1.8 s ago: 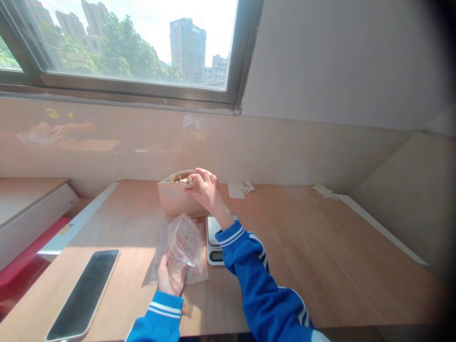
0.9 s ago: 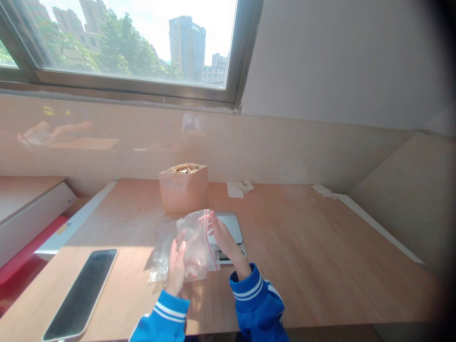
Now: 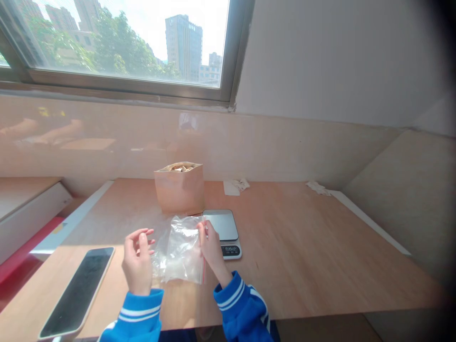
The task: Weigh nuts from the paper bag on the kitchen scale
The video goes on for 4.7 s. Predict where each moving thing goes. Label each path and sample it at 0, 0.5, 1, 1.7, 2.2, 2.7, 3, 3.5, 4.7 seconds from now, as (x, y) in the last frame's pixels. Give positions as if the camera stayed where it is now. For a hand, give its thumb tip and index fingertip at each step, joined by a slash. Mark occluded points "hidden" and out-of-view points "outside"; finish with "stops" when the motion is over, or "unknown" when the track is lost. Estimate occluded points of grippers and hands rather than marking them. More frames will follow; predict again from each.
clear zip bag: (183, 250) (184, 248) (202, 249) stops
curled tan dried piece: hidden hidden hidden hidden hidden hidden hidden (176, 161) (222, 219)
left hand: (145, 235)/(148, 232) (183, 249)/(182, 237) (171, 245)/(175, 237) (175, 252)/(186, 246) (169, 191)/(170, 179) (178, 168)/(173, 171) (183, 170)/(176, 171) (183, 165)/(172, 160) (186, 178)/(183, 178)
right hand: (201, 224)/(197, 231) (229, 242)/(217, 240) (234, 250)/(225, 252) (273, 232)/(266, 228) (278, 233)/(272, 231) stops

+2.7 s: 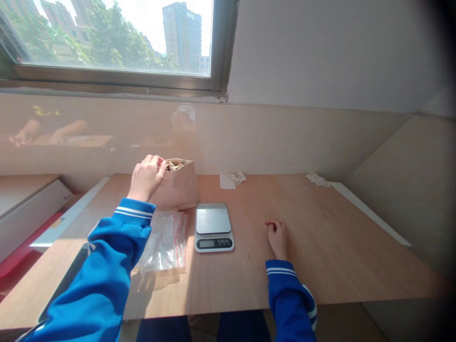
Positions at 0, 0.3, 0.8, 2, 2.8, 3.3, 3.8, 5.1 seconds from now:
brown paper bag: (176, 186) (176, 186) (176, 186) (176, 191) (176, 190) (177, 189) (177, 191) (164, 195)
curled tan dried piece: hidden hidden (162, 155) (213, 213) stops
left hand: (166, 163)/(162, 166) (171, 165)/(166, 166) (168, 159)/(158, 155) (175, 173)/(173, 173) (181, 173)/(176, 178) (181, 171)/(182, 172) (182, 176)/(179, 175) (201, 211)/(204, 199)

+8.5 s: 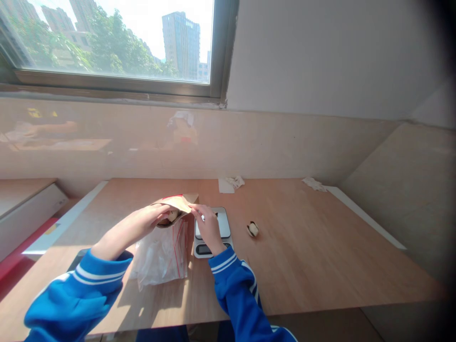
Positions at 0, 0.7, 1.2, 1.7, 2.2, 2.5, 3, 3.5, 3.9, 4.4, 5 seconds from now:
brown paper bag: (173, 206) (172, 206) (170, 199) (172, 183) (169, 190) (169, 190) (169, 190) (169, 190) (169, 190) (169, 190) (168, 186)
dark dried piece: hidden hidden (156, 192) (158, 217) (188, 225) (187, 225) (195, 217) (204, 226) stops
pale oval dried piece: hidden hidden (166, 187) (163, 206) (191, 214) (221, 216) (221, 224) stops
left hand: (168, 213)/(180, 211) (172, 217)/(177, 213) (151, 184)/(162, 182) (150, 203)/(159, 203) (182, 210)/(189, 215) (184, 215)/(186, 214) (192, 214)/(188, 206) (202, 226)/(198, 214) (176, 213)/(173, 203) (163, 200)/(131, 184) (159, 192)/(144, 188)
right hand: (194, 210)/(188, 207) (195, 208)/(190, 205) (196, 194)/(191, 193) (192, 187)/(198, 176) (195, 216)/(195, 213) (220, 216)/(221, 214) (224, 222)/(228, 222) (223, 221)/(229, 222) (227, 223)/(227, 221) (235, 228)/(231, 226) (231, 231)/(226, 227)

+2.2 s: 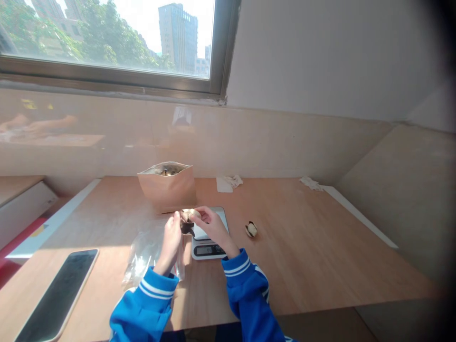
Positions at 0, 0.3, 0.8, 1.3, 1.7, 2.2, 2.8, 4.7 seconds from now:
brown paper bag: (168, 187) (168, 187) (168, 187) (168, 187) (168, 187) (168, 187) (166, 187) (171, 197)
dark dried piece: (186, 227) (184, 227) (193, 218) (203, 227) stops
pale oval dried piece: (189, 215) (219, 217) (220, 225) (220, 224) (221, 225) (221, 226) (221, 226) (244, 231)
left hand: (180, 211)/(187, 215) (182, 216)/(184, 215) (190, 215)/(185, 207) (200, 227)/(196, 215) (174, 214)/(170, 203) (160, 200)/(126, 183) (155, 192)/(139, 187) (168, 186)/(166, 191)
right hand: (193, 217)/(193, 214) (219, 217)/(220, 214) (223, 223)/(226, 223) (222, 222)/(227, 223) (226, 224)/(225, 221) (234, 229)/(230, 226) (230, 232)/(225, 228) (250, 234)/(247, 228)

